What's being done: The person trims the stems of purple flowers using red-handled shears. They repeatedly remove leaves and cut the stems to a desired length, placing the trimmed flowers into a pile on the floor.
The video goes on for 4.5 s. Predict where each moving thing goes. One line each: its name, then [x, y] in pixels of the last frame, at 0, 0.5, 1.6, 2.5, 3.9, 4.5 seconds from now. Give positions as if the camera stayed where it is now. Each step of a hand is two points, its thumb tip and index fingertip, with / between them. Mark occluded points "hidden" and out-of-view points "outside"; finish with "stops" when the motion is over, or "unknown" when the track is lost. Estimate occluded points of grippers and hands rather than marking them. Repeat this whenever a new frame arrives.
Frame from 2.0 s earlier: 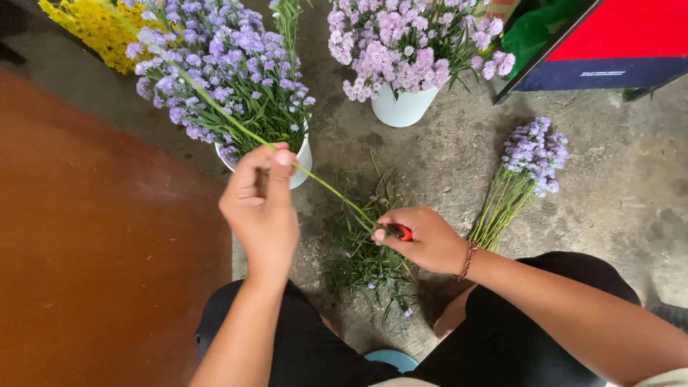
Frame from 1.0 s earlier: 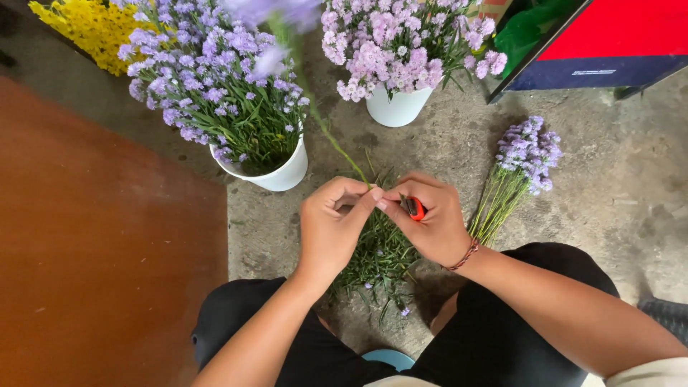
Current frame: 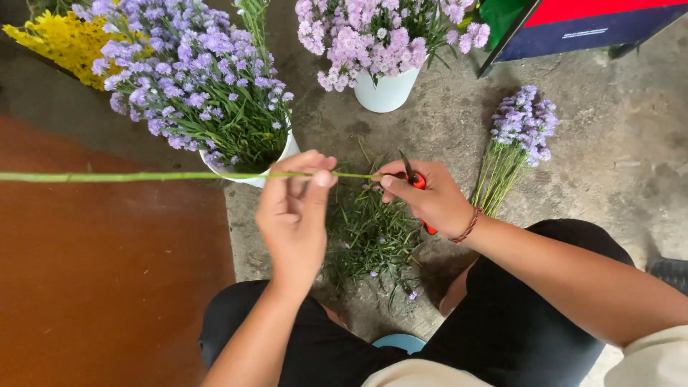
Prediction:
red-handled cutter: [417, 185] [424, 200] hidden [387, 180] [521, 201] [486, 268]
purple flower stem: [183, 176] [198, 262] [204, 253] [272, 269] [582, 67] [511, 158]
left hand: [318, 174]/[311, 157] [347, 182]/[351, 163] [282, 196]/[283, 179] [354, 189]/[356, 168] [298, 200]/[306, 211] [280, 206]/[283, 202]
right hand: [385, 181]/[380, 173] [417, 170]/[390, 148] [414, 152]/[395, 141] [398, 171]/[368, 157] [504, 175]/[505, 179] [460, 241]/[467, 249]

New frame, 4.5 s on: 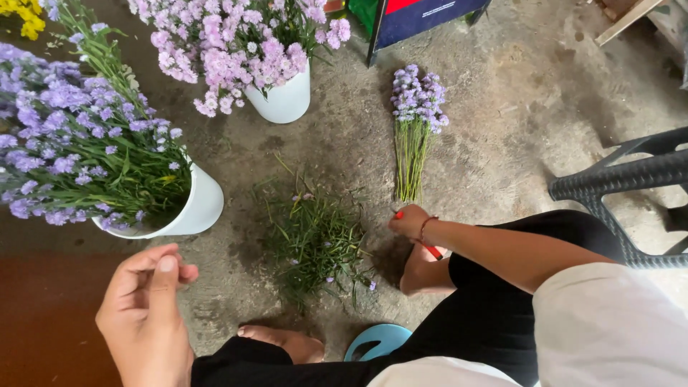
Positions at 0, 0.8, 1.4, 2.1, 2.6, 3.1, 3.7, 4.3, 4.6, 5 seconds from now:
red-handled cutter: [419, 240] [348, 166] [310, 159] [284, 186] [302, 177] [283, 217] [284, 199] [286, 188] [280, 196] [291, 177]
purple flower stem: hidden hidden [6, 175] [196, 190] [246, 174] [203, 192] [213, 186] [181, 180] [206, 170] [237, 159]
left hand: [166, 256]/[170, 252] [99, 230]/[84, 232] [21, 179]/[23, 177] [175, 207]/[179, 188] [240, 193]/[238, 188] [193, 195]/[207, 197] [201, 193]/[209, 191] [166, 190]/[168, 182] [182, 189]/[193, 182] [207, 190]/[207, 175]
right hand: [390, 223]/[398, 228] [315, 164]/[317, 161] [282, 166]/[291, 174] [238, 197]/[238, 177] [259, 184]/[268, 178] [255, 224]/[260, 219] [251, 208]/[244, 202] [255, 209]/[250, 192] [254, 208]/[259, 205] [263, 184]/[265, 181]

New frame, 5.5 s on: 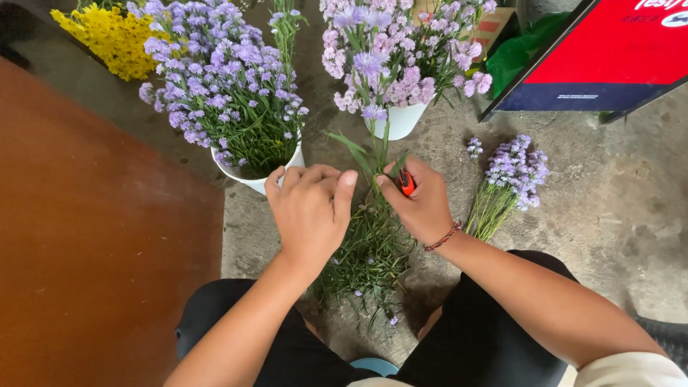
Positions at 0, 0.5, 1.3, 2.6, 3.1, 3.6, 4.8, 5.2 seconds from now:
red-handled cutter: [406, 183] [401, 186] [423, 180] [417, 179] [432, 188] [409, 192] [416, 191] [453, 178]
purple flower stem: [382, 156] [368, 156] [375, 173] [363, 168] [368, 166] [378, 170] [387, 175] [401, 181]
left hand: [356, 174]/[342, 203] [359, 170]/[350, 156] [373, 183]/[373, 192] [363, 175]/[362, 185] [368, 178]/[364, 178] [378, 187]/[374, 188] [383, 197]/[379, 196] [389, 208]/[385, 206]
right hand: [383, 176]/[384, 174] [379, 179]/[388, 186] [381, 170]/[388, 168] [392, 173]/[394, 176] [395, 168]/[397, 159] [376, 173]/[382, 172] [388, 187]/[391, 183] [414, 157]/[421, 143]

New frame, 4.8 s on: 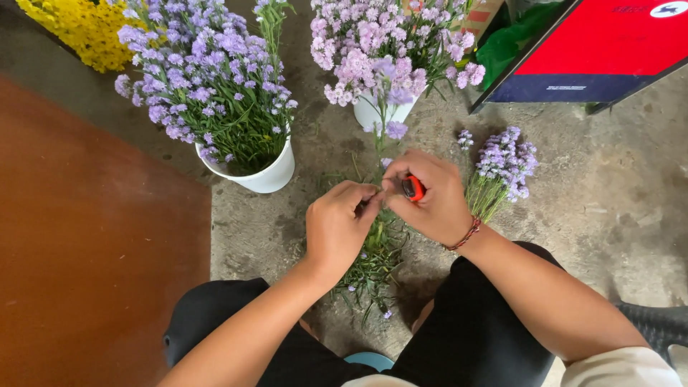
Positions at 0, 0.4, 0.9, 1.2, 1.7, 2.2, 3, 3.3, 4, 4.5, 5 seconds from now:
red-handled cutter: [413, 188] [451, 175] [425, 182] [444, 170] [439, 162] [424, 181] [405, 181] [404, 179] [398, 185] [402, 192] [402, 180]
purple flower stem: [382, 172] [396, 177] [377, 167] [373, 165] [394, 178] [375, 168] [331, 155] [347, 148] [327, 145] [332, 149] [352, 144]
left hand: [378, 194]/[373, 193] [384, 206]/[380, 203] [372, 194]/[367, 195] [367, 188]/[360, 186] [382, 198]/[377, 193] [370, 182]/[369, 179] [352, 168]/[354, 158] [359, 171]/[357, 163] [345, 164]/[339, 164] [354, 167]/[351, 172] [364, 169]/[359, 176]
right hand: [383, 184]/[386, 180] [410, 153]/[418, 138] [392, 169]/[399, 169] [426, 150]/[422, 145] [410, 145]/[413, 142] [386, 171]/[391, 166] [374, 183]/[369, 166] [369, 179]/[373, 174] [370, 187]/[370, 181] [369, 178]/[382, 181] [366, 185]/[371, 175]

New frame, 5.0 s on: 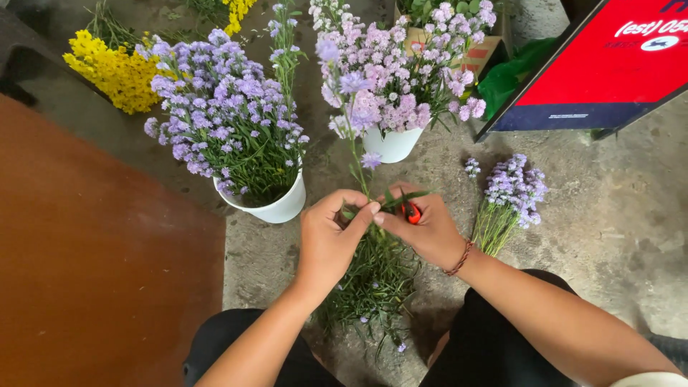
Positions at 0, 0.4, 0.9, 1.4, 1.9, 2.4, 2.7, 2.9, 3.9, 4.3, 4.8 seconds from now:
red-handled cutter: [411, 213] [420, 206] [411, 215] [408, 205] [407, 215] [414, 218] [408, 213] [409, 225] [400, 219] [411, 207] [391, 237]
purple flower stem: [362, 181] [349, 180] [333, 177] [309, 171] [328, 168] [318, 168] [327, 160] [324, 164] [275, 132] [340, 138] [292, 131]
left hand: [374, 204]/[369, 210] [363, 199]/[362, 208] [358, 196]/[357, 206] [329, 187]/[331, 194] [355, 193]/[355, 197] [352, 192]/[353, 192] [354, 190]/[356, 191] [356, 192]/[359, 195] [312, 168]/[310, 172] [357, 172]/[358, 175] [313, 157]/[317, 159]
right hand: [376, 218]/[381, 208] [395, 191]/[399, 194] [378, 214]/[384, 215] [387, 205]/[389, 202] [381, 209]/[382, 203] [391, 194]/[394, 196] [380, 214]/[383, 211] [379, 210]/[385, 210] [385, 227]/[385, 219] [372, 205]/[373, 193] [367, 236]/[367, 234]

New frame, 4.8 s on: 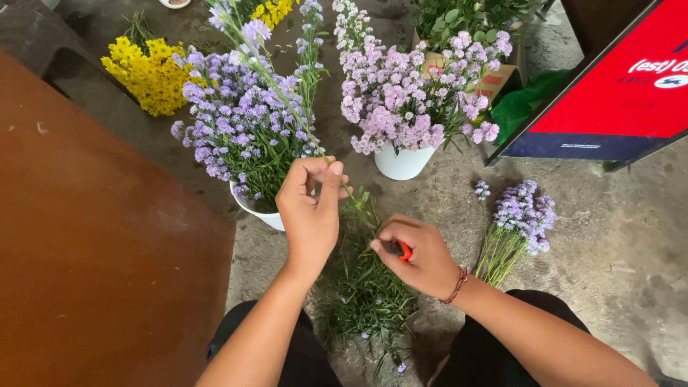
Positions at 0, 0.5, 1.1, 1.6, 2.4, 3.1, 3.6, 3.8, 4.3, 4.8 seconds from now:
red-handled cutter: [401, 249] [426, 224] [433, 227] [427, 227] [423, 225] [442, 202] [442, 207] [441, 210] [430, 214] [428, 215]
purple flower stem: [314, 142] [360, 158] [324, 161] [358, 164] [356, 148] [284, 150] [236, 195] [231, 259] [238, 250] [224, 246]
left hand: [333, 167]/[336, 170] [385, 194]/[382, 194] [369, 193]/[369, 197] [384, 200]/[385, 189] [371, 192]/[376, 171] [332, 171]/[330, 149] [386, 193]/[387, 178] [401, 201]/[404, 193] [407, 204]/[409, 197] [398, 207]/[402, 227]
right hand: [377, 247]/[378, 245] [390, 219]/[395, 218] [402, 208]/[409, 212] [394, 220]/[395, 216] [386, 225]/[389, 213] [422, 205]/[420, 199] [422, 202]/[417, 200] [416, 205]/[410, 202] [424, 218]/[416, 195] [423, 220]/[412, 219]

